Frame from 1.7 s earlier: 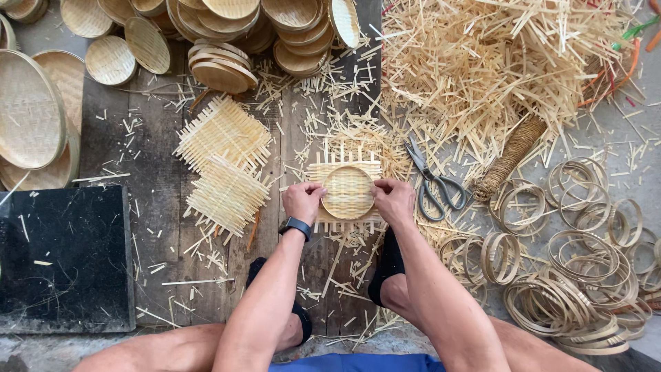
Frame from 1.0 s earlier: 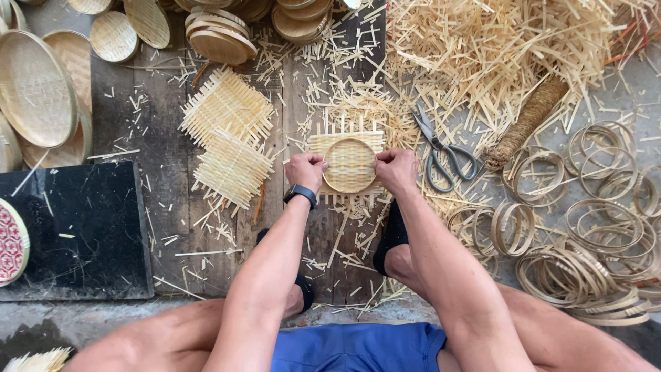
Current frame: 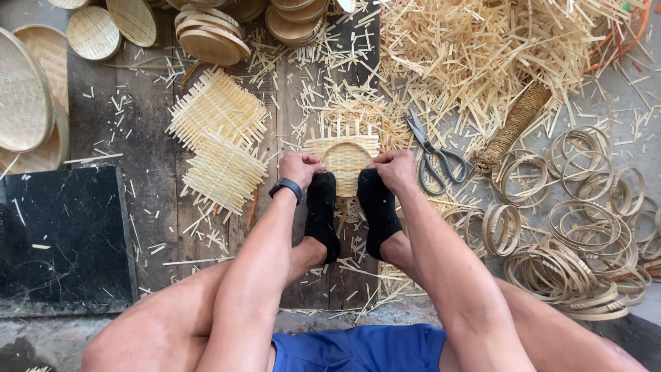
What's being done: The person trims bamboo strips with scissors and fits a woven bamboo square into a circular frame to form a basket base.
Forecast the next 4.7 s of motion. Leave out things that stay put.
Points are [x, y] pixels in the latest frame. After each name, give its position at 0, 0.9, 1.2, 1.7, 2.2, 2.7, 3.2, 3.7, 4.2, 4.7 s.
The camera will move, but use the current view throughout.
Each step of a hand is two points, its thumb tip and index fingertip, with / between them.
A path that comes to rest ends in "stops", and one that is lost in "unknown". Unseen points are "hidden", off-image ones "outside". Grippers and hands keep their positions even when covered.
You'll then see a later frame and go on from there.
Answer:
large metal scissors: [432, 152] [432, 152] [432, 152] [432, 152] [432, 152] [432, 152] [417, 157] [420, 182] [397, 177] [398, 172]
round wooden mold with block handle: hidden hidden hidden hidden hidden [355, 156] [345, 177] [351, 167] stops
left hand: [322, 168]/[316, 162] [357, 144]/[357, 143] [354, 146]/[358, 143] [351, 143]/[350, 145] [346, 148]/[348, 148] [345, 172]/[347, 174] [358, 191]/[354, 168] [357, 185]/[368, 160] [357, 178]/[348, 152] [351, 180]/[352, 155]
right hand: [371, 166]/[378, 162] [349, 194]/[343, 205] [348, 194]/[342, 201] [369, 167]/[368, 175] [362, 159]/[366, 165] [508, 134]/[514, 139] [423, 188]/[435, 172] [409, 199]/[429, 203] [405, 190]/[420, 185] [417, 175]/[426, 177]

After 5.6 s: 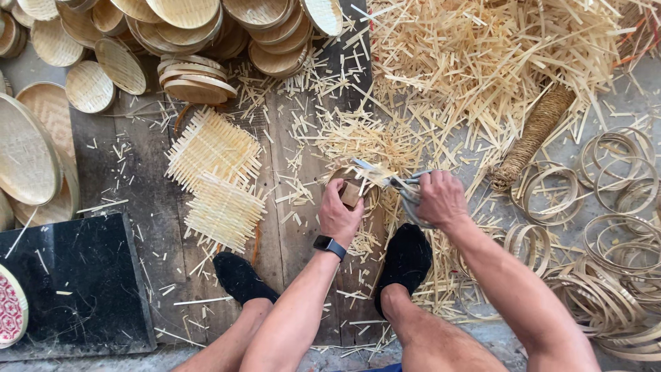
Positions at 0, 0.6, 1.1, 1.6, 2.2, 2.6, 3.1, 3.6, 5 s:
woven bamboo mat: [353, 191] [350, 194] [355, 195] [354, 197] [355, 197] [354, 199] [356, 203] [357, 203] [360, 211]
thin bamboo ring: [353, 191] [350, 194] [355, 195] [354, 197] [355, 197] [354, 199] [356, 203] [357, 203] [360, 211]
round wooden mold with block handle: [352, 192] [349, 194] [354, 196] [355, 197] [356, 197] [355, 200] [356, 204] [358, 204] [361, 212]
left hand: [359, 200]/[339, 179] [357, 209]/[351, 184] [360, 204]/[347, 182] [354, 208]/[355, 182] [361, 207]/[349, 179] [356, 213]/[359, 186] [364, 217]/[367, 193] [361, 217]/[371, 201] [365, 225]/[362, 199]
right hand: [411, 194]/[431, 188] [435, 190]/[440, 186] [431, 195]/[438, 190] [416, 201]/[433, 190] [428, 196]/[439, 192] [428, 194]/[437, 191] [427, 194]/[437, 189] [419, 197]/[431, 186] [412, 199]/[433, 197]

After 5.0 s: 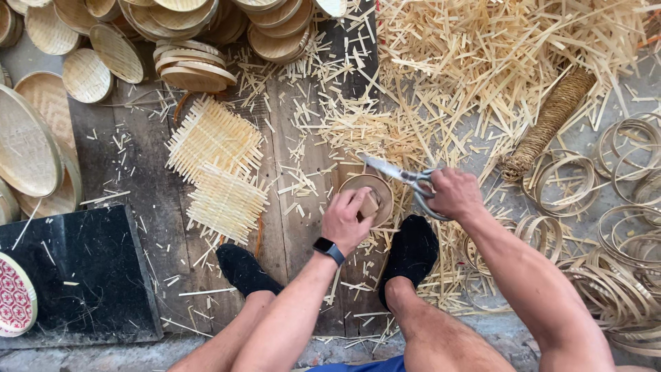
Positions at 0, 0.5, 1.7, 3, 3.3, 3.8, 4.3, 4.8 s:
large metal scissors: [409, 179] [449, 161] stops
woven bamboo mat: [366, 200] [369, 203] [366, 196] [374, 198] [365, 200] outside outside outside
thin bamboo ring: [366, 200] [369, 200] [366, 196] [373, 196] [365, 200] outside outside outside
round wooden mold with block handle: [367, 202] [370, 205] [367, 195] [379, 207] [367, 206] [388, 206] [355, 204] [353, 192]
left hand: [370, 215]/[367, 189] [357, 192]/[352, 181] [353, 211]/[357, 210] [371, 201]/[366, 187] [347, 184]/[352, 178] [250, 75]/[273, 72] [341, 189]/[336, 182] [234, 203]/[184, 175]
right hand: [420, 188]/[442, 187] [397, 196]/[402, 186] [386, 207]/[388, 211] [375, 216]/[389, 203] [376, 211]/[383, 206] [400, 201]/[399, 207] [375, 194]/[371, 195] [375, 206]/[372, 214]

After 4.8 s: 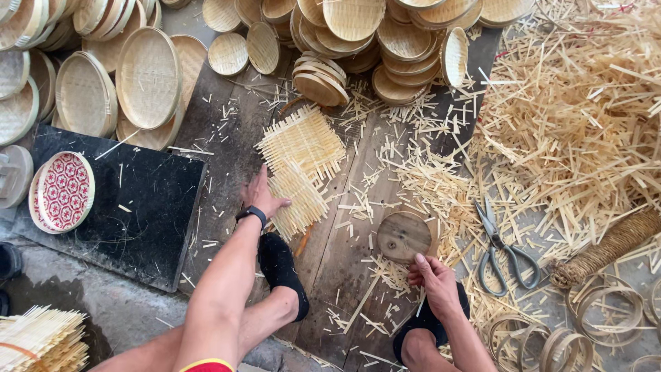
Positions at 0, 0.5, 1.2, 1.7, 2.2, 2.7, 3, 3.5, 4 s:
woven bamboo mat: [294, 198] [356, 189] [407, 235] [409, 235] [406, 233] [416, 243] stops
thin bamboo ring: hidden hidden [618, 307] [618, 307] [647, 312] outside [501, 311] outside outside
small bamboo ring: hidden hidden hidden hidden [639, 306] [648, 290] [580, 254] [493, 209] [493, 209]
left hand: [290, 204]/[262, 162] [325, 179]/[325, 173] [382, 233]/[377, 227] [388, 234]/[377, 228] [391, 234]/[369, 209] [416, 207]/[410, 197] [458, 224]/[471, 226] [486, 289]/[498, 293] [445, 241]/[443, 305]
right hand: [419, 258]/[412, 264] [446, 244]/[435, 238] [432, 248]/[443, 248] [433, 249]/[443, 246] [598, 309]/[613, 316] [590, 313]/[578, 303] [503, 333]/[521, 311] [524, 341]/[536, 330] [460, 317]/[470, 313]

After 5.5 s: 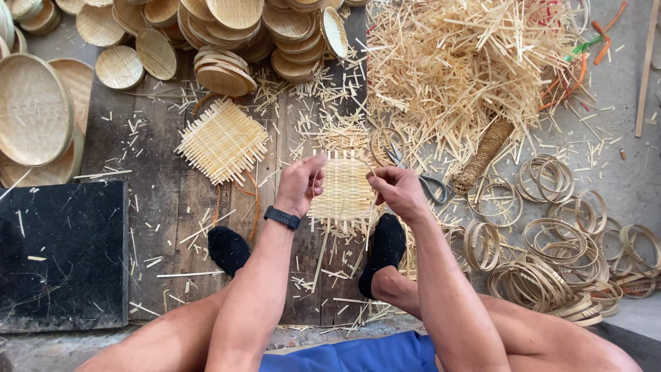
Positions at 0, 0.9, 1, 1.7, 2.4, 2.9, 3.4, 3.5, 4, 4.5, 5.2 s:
large metal scissors: [423, 181] [423, 181] [423, 181] [423, 181] [423, 181] [423, 181] [423, 181] [423, 181] [423, 181] [414, 179] [401, 191]
round wooden mold with block handle: hidden hidden hidden hidden hidden hidden hidden hidden [346, 184] [341, 207] [343, 183]
woven bamboo mat: [341, 190] [339, 182] [339, 182] [338, 185] [340, 187] [341, 189] [333, 194] [333, 194] [342, 190] [338, 210] [341, 185]
thin bamboo ring: [344, 182] [340, 179] [340, 179] [340, 185] [340, 189] [344, 189] [337, 193] [337, 194] [350, 189] hidden hidden
left hand: [320, 158]/[325, 164] [315, 176]/[313, 172] [315, 177]/[313, 173] [316, 183]/[312, 179] [320, 183]/[317, 177] [336, 162]/[335, 160] [333, 167]/[331, 168] [332, 167]/[330, 168] [343, 197]/[341, 198] [341, 227]/[338, 197] [338, 195]/[347, 169]
right hand: [370, 179]/[370, 178] [362, 180]/[365, 177] [362, 179]/[366, 175] [362, 182]/[366, 180] [347, 194]/[351, 213] [331, 209]/[332, 226] [349, 177]/[354, 188] [351, 177]/[356, 184] [448, 162]/[459, 165] [385, 168]/[384, 168] [408, 212]/[418, 201]

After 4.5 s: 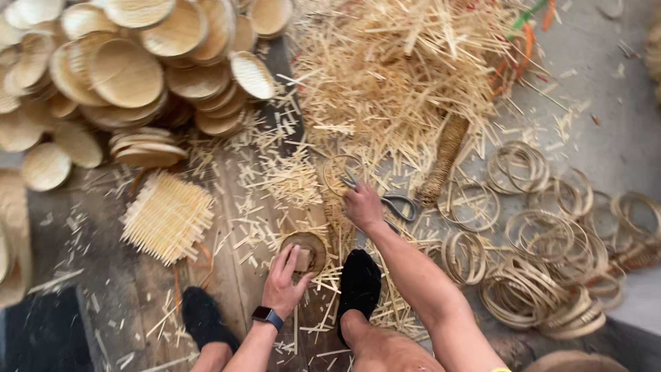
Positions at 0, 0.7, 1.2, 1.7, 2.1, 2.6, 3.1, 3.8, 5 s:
large metal scissors: [378, 199] [374, 209] [357, 235] [352, 221] [353, 217] [341, 214] [340, 213] [345, 217] [345, 215]
round wooden mold with block handle: [303, 255] [301, 227] [298, 224] [301, 225] [302, 225] [303, 226] [300, 227] [295, 228] [297, 234]
woven bamboo mat: [303, 257] [301, 228] [298, 224] [301, 225] [302, 225] [303, 226] [300, 227] [295, 228] [297, 234]
left hand: [308, 275]/[296, 246] [301, 240]/[300, 213] [308, 232]/[287, 218] [309, 234]/[292, 217] [306, 238]/[296, 216] [312, 237]/[307, 218] [303, 239]/[296, 213] [304, 238]/[290, 218] [303, 245]/[294, 223]
right hand: [345, 196]/[345, 195] [386, 230]/[395, 215] [353, 254]/[374, 238] [361, 230]/[375, 218] [365, 225]/[380, 213] [353, 223]/[366, 209] [355, 221]/[367, 208] [362, 222]/[374, 219] [358, 220]/[373, 208]

